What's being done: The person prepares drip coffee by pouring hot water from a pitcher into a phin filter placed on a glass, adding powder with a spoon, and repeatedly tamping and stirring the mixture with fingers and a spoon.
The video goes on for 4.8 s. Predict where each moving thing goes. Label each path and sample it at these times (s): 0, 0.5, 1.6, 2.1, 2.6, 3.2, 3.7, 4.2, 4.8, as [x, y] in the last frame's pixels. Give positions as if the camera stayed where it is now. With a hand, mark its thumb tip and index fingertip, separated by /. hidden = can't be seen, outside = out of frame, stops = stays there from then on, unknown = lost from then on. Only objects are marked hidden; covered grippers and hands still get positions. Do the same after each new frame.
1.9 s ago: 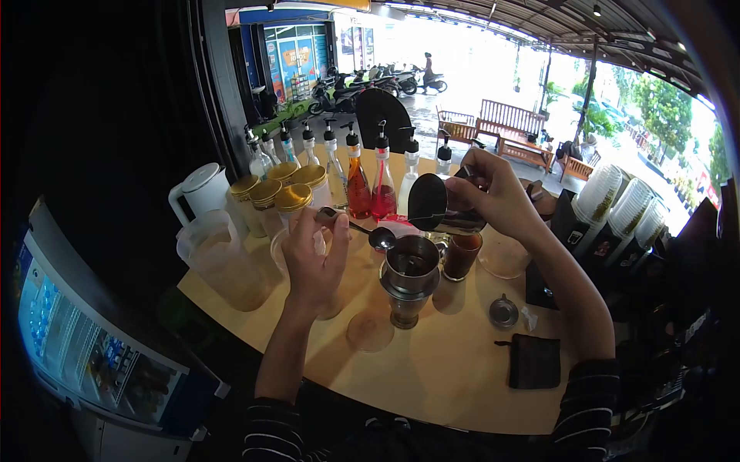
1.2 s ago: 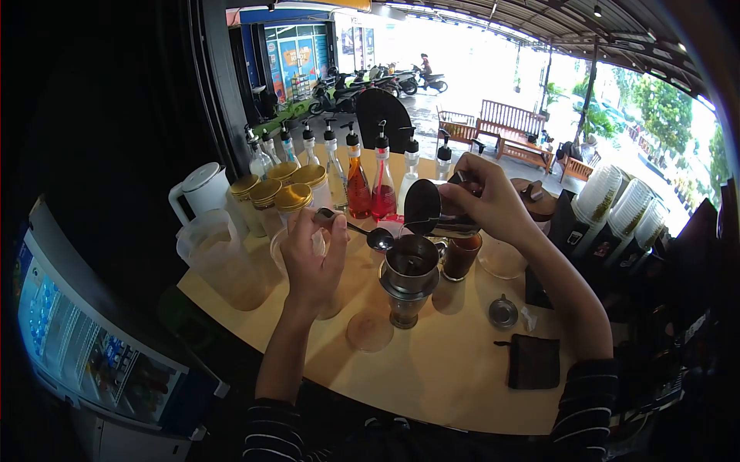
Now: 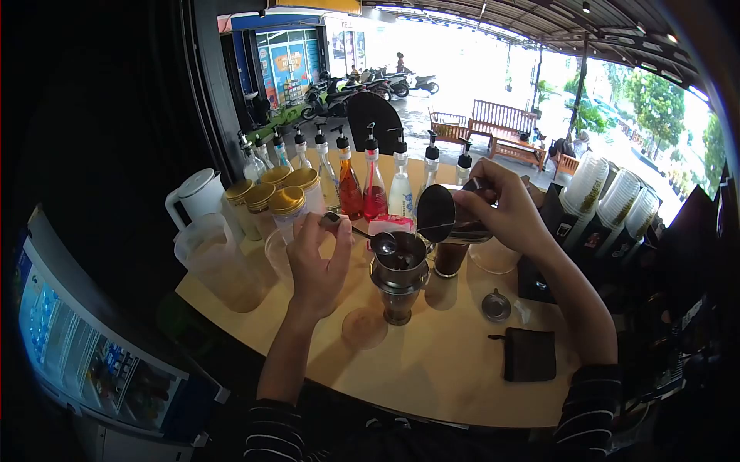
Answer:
stainless steel pitcher: [452, 215] [444, 215] [456, 312] [474, 338] stops
metal spoon: [362, 233] [373, 237] [379, 242] [411, 252] [414, 260] [423, 258] [406, 262] [410, 265] [420, 260]
metal phin coffee filter: [400, 263] [400, 263] [400, 263] [403, 248] [396, 257] [399, 250] stops
left hand: [347, 226]/[341, 225] [363, 233]/[357, 230] [362, 242]/[359, 234] [422, 274]/[424, 261] [415, 282]/[388, 235] [413, 283]/[391, 226] [414, 276]/[379, 225] [413, 279]/[393, 225] [410, 280]/[393, 224]
right hand: [457, 196]/[476, 191] [446, 191]/[467, 189] [478, 294]/[484, 301] [427, 279]/[421, 248] [427, 268]/[424, 254] [432, 261]/[428, 250] [422, 291]/[415, 261] [425, 296]/[414, 272] [431, 264]/[426, 251]

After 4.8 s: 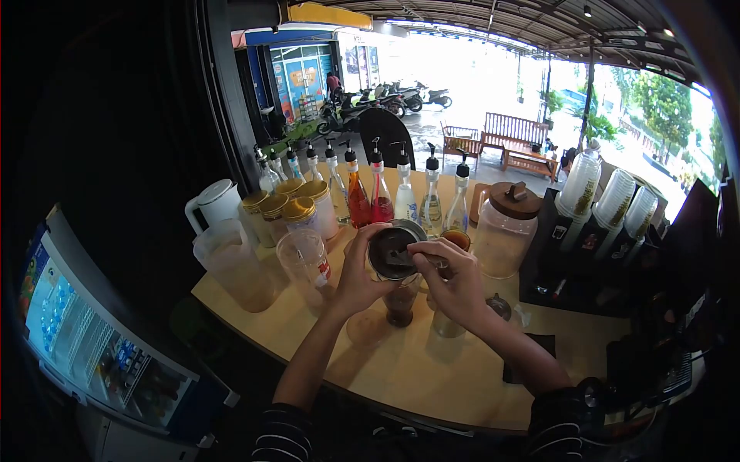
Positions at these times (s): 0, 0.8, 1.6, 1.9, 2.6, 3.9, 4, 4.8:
right hand: [417, 259]/[413, 248] [418, 265]/[413, 259] [418, 246]/[414, 253] [422, 240]/[417, 247] [422, 239]/[421, 249] [427, 269]/[415, 252] [426, 267]/[414, 252] [418, 262]/[418, 252]

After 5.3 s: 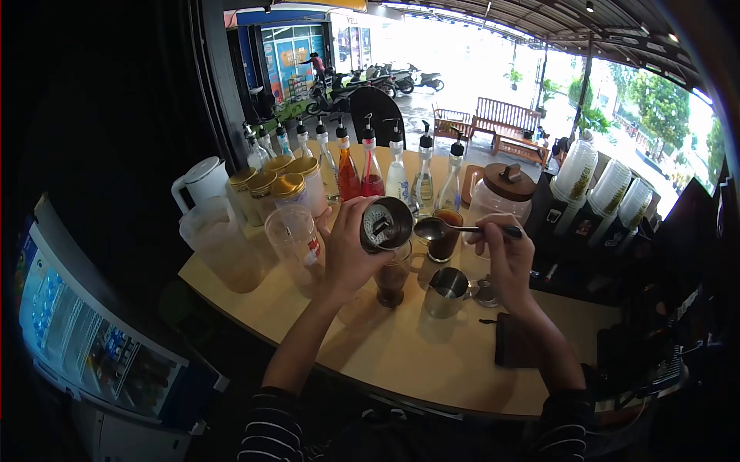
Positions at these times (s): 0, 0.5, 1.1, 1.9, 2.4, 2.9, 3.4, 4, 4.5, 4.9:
stainless steel pitcher: [445, 293] [445, 293] [445, 293] [450, 287] [441, 197] [412, 182] [408, 184] [401, 185] [407, 185] [421, 184]
metal spoon: [460, 229] [418, 309] [414, 314] stops
left hand: [393, 252]/[376, 201] [406, 256]/[381, 214] [405, 258]/[377, 217] [406, 262]/[382, 224] stops
right hand: [484, 226]/[476, 224] [421, 330]/[417, 321] [424, 335]/[415, 327] [473, 270]/[474, 280] [461, 175]/[469, 181] [420, 162]/[434, 167] [413, 167]/[428, 167] [403, 169]/[423, 168] [411, 168]/[429, 167] [425, 168]/[442, 169]

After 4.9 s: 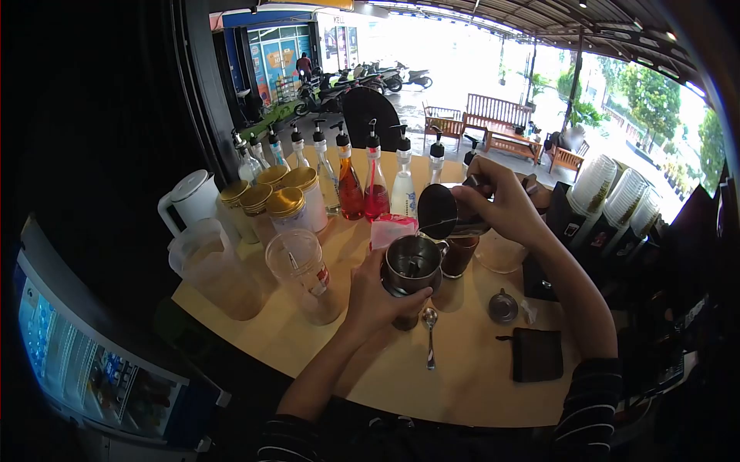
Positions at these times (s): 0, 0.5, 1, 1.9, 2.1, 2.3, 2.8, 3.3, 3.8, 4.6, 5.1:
stainless steel pitcher: [452, 211] [468, 214] [479, 234] [466, 305] [463, 305] [462, 305] [462, 306] [461, 306] [461, 305] [495, 245] [469, 219]
metal phin coffee filter: [412, 264] [412, 265] [412, 266] [411, 256] [411, 252] [412, 253] [412, 253] [415, 256] [405, 249] [411, 254] [411, 256]
left hand: [428, 292]/[402, 250] [428, 291]/[401, 250] [430, 291]/[404, 250] [427, 276]/[396, 224] [431, 275]/[397, 222] [426, 279]/[403, 223] [419, 281]/[408, 223] [419, 283]/[414, 225] [422, 272]/[394, 221] [426, 277]/[403, 229] [427, 280]/[402, 229]
right hand: [454, 191]/[471, 191] [472, 193]/[488, 193] [491, 207]/[505, 212] [487, 289]/[492, 298] [487, 291]/[489, 301] [486, 293]/[485, 302] [485, 293]/[487, 304] [486, 293]/[486, 303] [485, 294]/[485, 303] [510, 214]/[519, 218] [468, 197]/[491, 198]

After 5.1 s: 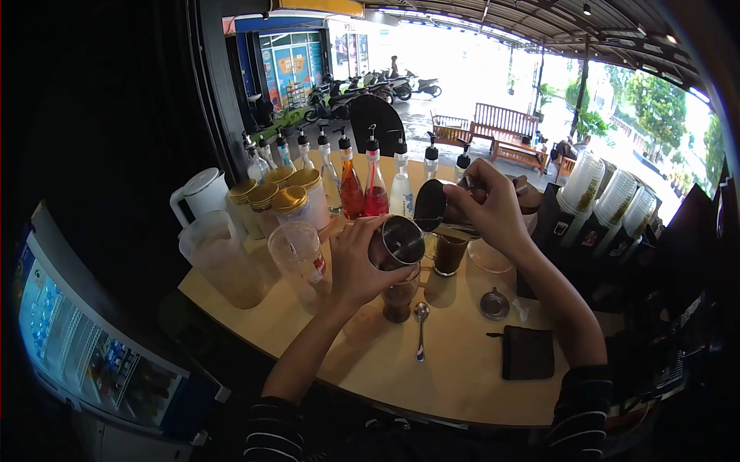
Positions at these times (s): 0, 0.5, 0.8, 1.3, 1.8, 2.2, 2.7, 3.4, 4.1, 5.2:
stainless steel pitcher: [447, 209] [443, 209] [437, 209] [447, 213] [462, 218] [475, 253] [462, 296] [452, 302] stops
clear plastic jar with red label: [301, 266] [301, 266] [301, 266] [301, 266] [301, 266] [301, 266] [301, 266] [301, 266] [301, 266] [321, 276]
left hand: [412, 267]/[389, 219] [415, 270]/[389, 221] [417, 272]/[391, 221] [414, 270]/[391, 221] [410, 265]/[386, 215] [406, 256]/[382, 212] [402, 261]/[383, 220] [409, 270]/[387, 225] [312, 273]/[256, 238] [319, 304]/[289, 272]
right hand: [447, 190]/[470, 191] [442, 189]/[465, 188] [439, 191]/[462, 189] [447, 193]/[471, 192] [469, 194]/[487, 196] [489, 232]/[501, 240] [481, 276]/[491, 282] [476, 288]/[481, 294] [464, 256]/[473, 244] [334, 280]/[337, 281]

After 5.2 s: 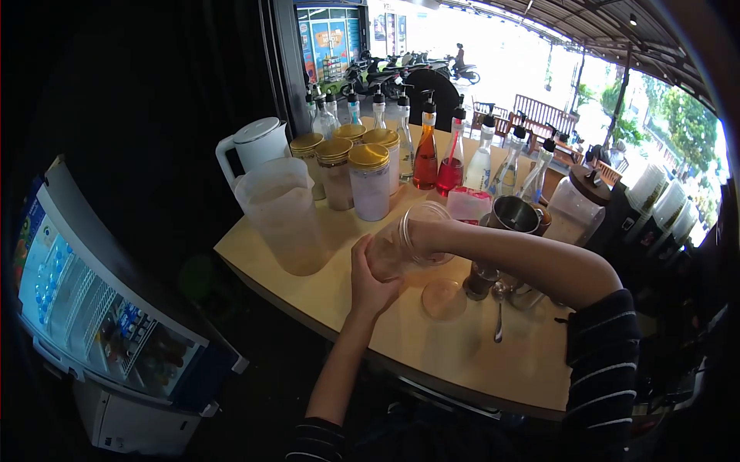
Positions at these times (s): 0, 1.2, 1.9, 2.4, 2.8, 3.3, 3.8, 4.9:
clear plastic jar with red label: [405, 244] [402, 243] [393, 244] [385, 236] stops
white plastic scoop: hidden hidden [472, 200] [546, 206] [539, 195] [537, 195] [538, 194] [535, 215]
left hand: [400, 275]/[370, 236] [400, 273]/[367, 236] [413, 280]/[383, 246] stops
right hand: [409, 251]/[411, 252] [411, 240]/[405, 237] [509, 204]/[499, 194] [574, 215]/[568, 207] [566, 208]/[561, 199] [563, 207]/[560, 198] [564, 209]/[560, 199] [571, 244]/[561, 222]

